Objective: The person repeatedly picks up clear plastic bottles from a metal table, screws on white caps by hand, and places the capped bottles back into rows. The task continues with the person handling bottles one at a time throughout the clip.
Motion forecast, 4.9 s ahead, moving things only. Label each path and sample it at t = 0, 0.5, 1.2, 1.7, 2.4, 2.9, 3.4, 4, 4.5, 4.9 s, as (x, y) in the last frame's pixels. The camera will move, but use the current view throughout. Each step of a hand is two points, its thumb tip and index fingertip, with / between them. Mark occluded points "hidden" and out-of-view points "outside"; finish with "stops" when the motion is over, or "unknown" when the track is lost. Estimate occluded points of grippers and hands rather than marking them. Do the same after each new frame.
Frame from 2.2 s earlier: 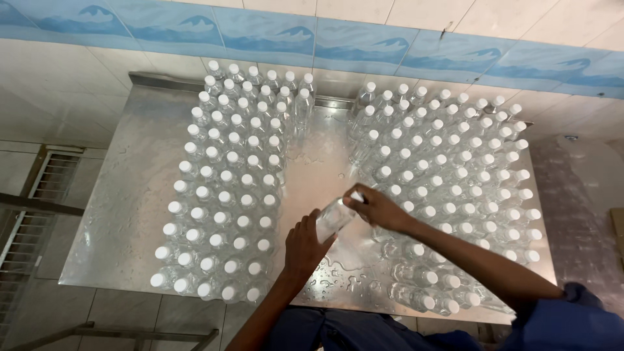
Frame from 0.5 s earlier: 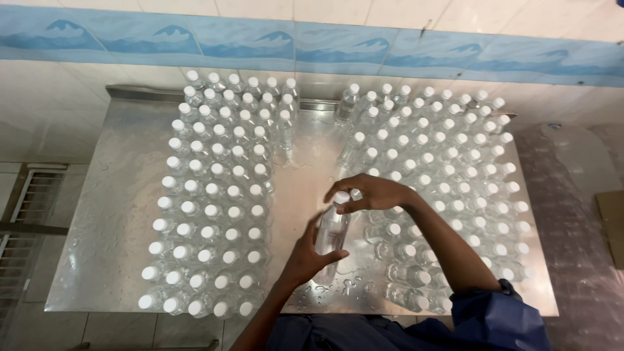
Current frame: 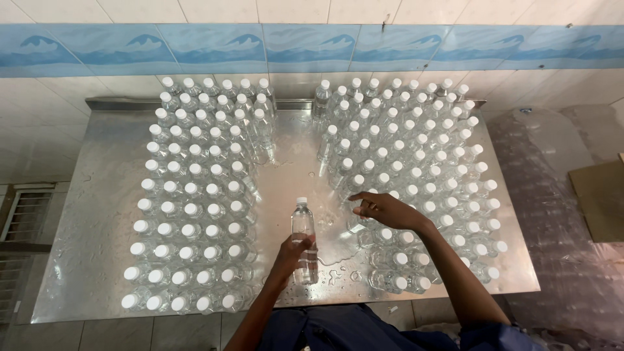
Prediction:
clear bottle with white cap: (303, 237) (303, 239) (295, 230) (291, 235) (294, 232) (307, 248) (311, 245) (320, 261) (323, 266) (319, 260)
left hand: (312, 238)/(309, 238) (313, 241)/(310, 239) (320, 250)/(297, 218) (306, 238)/(296, 241) (316, 252)/(298, 234) (325, 269)/(309, 232) (316, 262)/(303, 235) (327, 284)/(318, 253) (331, 292)/(324, 271) (319, 285)/(309, 268)
right hand: (354, 211)/(349, 202) (342, 220)/(336, 213) (340, 232)/(335, 222) (342, 245)/(338, 234) (341, 241)/(337, 230) (327, 246)/(321, 229) (332, 235)/(339, 224) (340, 272)/(343, 240) (339, 260)/(350, 243) (335, 228)/(353, 250)

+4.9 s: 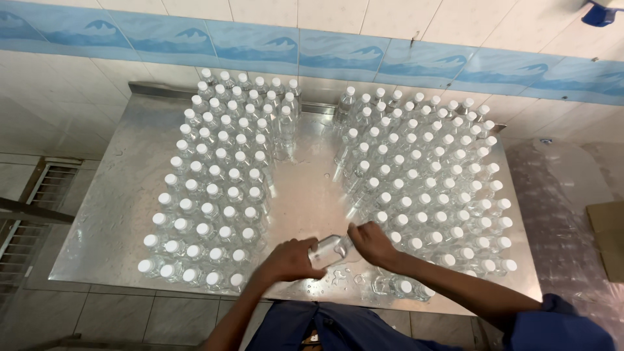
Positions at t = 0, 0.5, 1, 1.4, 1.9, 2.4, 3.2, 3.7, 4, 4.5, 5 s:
clear bottle with white cap: (329, 252) (322, 243) (328, 246) (309, 214) (281, 145) stops
clear bottle with white cap: (344, 150) (344, 150) (344, 150) (344, 150) (344, 150) (344, 147) (321, 212) (309, 231) (313, 232) (314, 232) (316, 226)
left hand: (326, 276)/(317, 259) (309, 228)/(319, 226) (327, 261)/(319, 236) (321, 226)/(301, 205) (300, 239)/(286, 211) (305, 247)/(296, 221) (336, 236)/(327, 217) (322, 237)/(314, 234) (324, 239)/(316, 236) (325, 241)/(318, 235) (333, 251)/(314, 218)
right hand: (347, 223)/(363, 247) (351, 256)/(366, 260) (349, 218)/(363, 238) (309, 203)/(315, 197) (277, 134)/(286, 131) (337, 143)/(344, 131) (320, 184)/(318, 175) (369, 215)/(364, 211) (360, 221)/(355, 215) (349, 216)/(344, 213) (350, 214)/(343, 193)

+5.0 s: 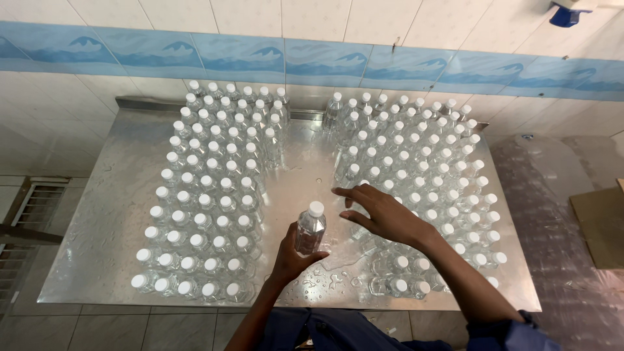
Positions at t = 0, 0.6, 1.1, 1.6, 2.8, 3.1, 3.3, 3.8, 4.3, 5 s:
clear bottle with white cap: (310, 230) (320, 245) (327, 264) (321, 289) (318, 232) (293, 198) (281, 175) (271, 164) stops
clear bottle with white cap: (344, 180) (344, 180) (344, 180) (344, 180) (344, 180) (344, 180) (344, 180) (344, 180) (343, 186) (310, 233)
left hand: (328, 254)/(308, 222) (327, 261)/(318, 229) (326, 293)/(329, 265) (313, 317)/(337, 298) (313, 250)/(307, 221) (309, 224)/(276, 193) (304, 234)/(278, 203) (303, 245)/(288, 217) (313, 255)/(302, 227) (318, 237)/(312, 233)
right hand: (342, 216)/(334, 196) (335, 229)/(352, 228) (347, 234)/(358, 247) (355, 287)/(367, 266) (334, 208)/(348, 227) (293, 187)/(302, 183) (275, 172)/(280, 164) (281, 171)/(284, 157) (338, 186)/(341, 179) (357, 208)/(355, 198)

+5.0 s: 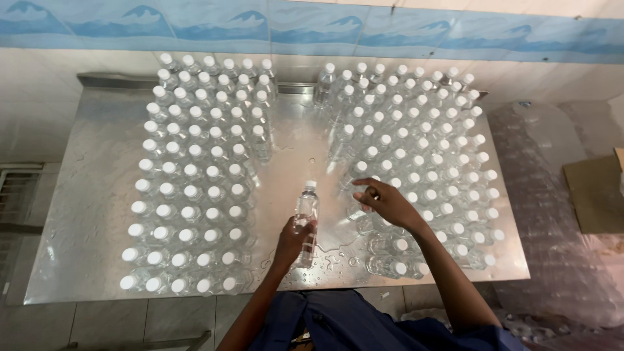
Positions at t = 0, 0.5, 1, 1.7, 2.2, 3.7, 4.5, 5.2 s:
clear bottle with white cap: (306, 220) (307, 222) (304, 216) (316, 248) (331, 268) (298, 208) (260, 162) (262, 164)
clear bottle with white cap: (351, 178) (351, 178) (351, 178) (351, 178) (351, 178) (351, 178) (351, 178) (336, 192)
left hand: (314, 224)/(307, 218) (315, 224)/(307, 222) (316, 234)/(302, 214) (328, 263)/(318, 232) (331, 289)/(329, 258) (308, 220)/(285, 201) (294, 232)/(277, 206) (322, 237)/(302, 206)
right hand: (356, 195)/(353, 184) (366, 216)/(360, 210) (354, 222)/(349, 214) (337, 246)/(334, 218) (350, 278)/(355, 250) (300, 197)/(305, 191) (259, 164)/(261, 144) (341, 194)/(341, 182)

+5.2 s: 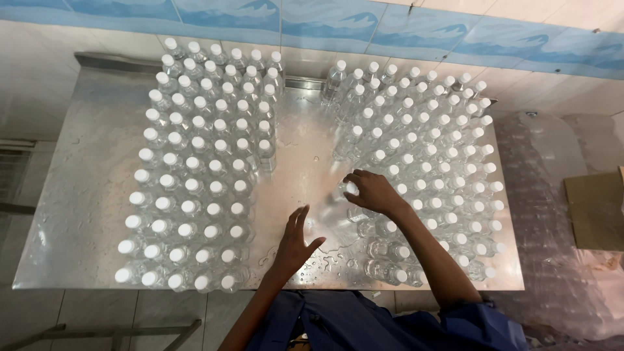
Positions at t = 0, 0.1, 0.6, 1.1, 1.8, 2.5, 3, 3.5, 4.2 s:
clear bottle with white cap: (342, 193) (335, 204) (310, 222) (308, 221) (306, 215) (305, 214) (314, 227) (324, 255) (337, 242)
left hand: (326, 239)/(307, 206) (339, 242)/(314, 200) (320, 225)/(314, 225) (317, 230)/(310, 229) (312, 228)/(307, 224) (325, 240)/(299, 203) (329, 256)/(314, 232) (327, 279)/(323, 247) (330, 267)/(324, 232)
right hand: (347, 196)/(347, 183) (346, 202)/(344, 190) (365, 200)/(361, 192) (361, 216)/(356, 212) (347, 212)/(344, 210) (352, 217)/(349, 213) (351, 227)/(346, 200) (348, 242)/(362, 245) (355, 217)/(362, 232)

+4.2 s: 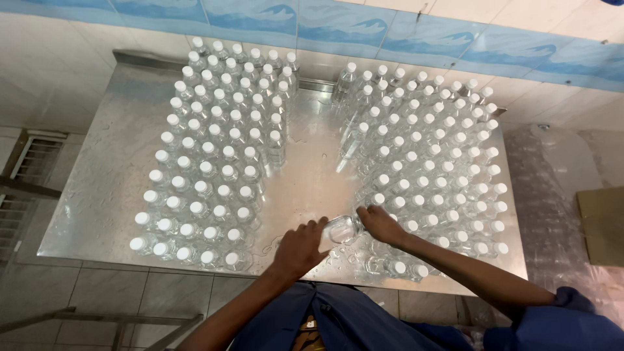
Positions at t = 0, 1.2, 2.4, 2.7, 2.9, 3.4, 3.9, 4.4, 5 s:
clear bottle with white cap: (338, 232) (292, 198) (272, 167) stops
clear bottle with white cap: (353, 143) (353, 143) (332, 169) (329, 202) (322, 217) (317, 220) (321, 210) (328, 220) (329, 250)
left hand: (330, 253)/(326, 220) (308, 209)/(286, 189) (315, 225)/(297, 199) (343, 219)/(332, 196) (332, 221)/(321, 209) (334, 220)/(319, 215) (334, 227)/(320, 209) (336, 248)/(333, 207) (329, 275)/(339, 245)
right hand: (357, 210)/(364, 226) (290, 187)/(298, 181) (341, 165)/(344, 156) (336, 182)/(332, 176) (353, 175)/(353, 170) (367, 200)/(364, 196) (350, 201)/(347, 188) (347, 217)/(337, 199) (347, 254)/(357, 230)

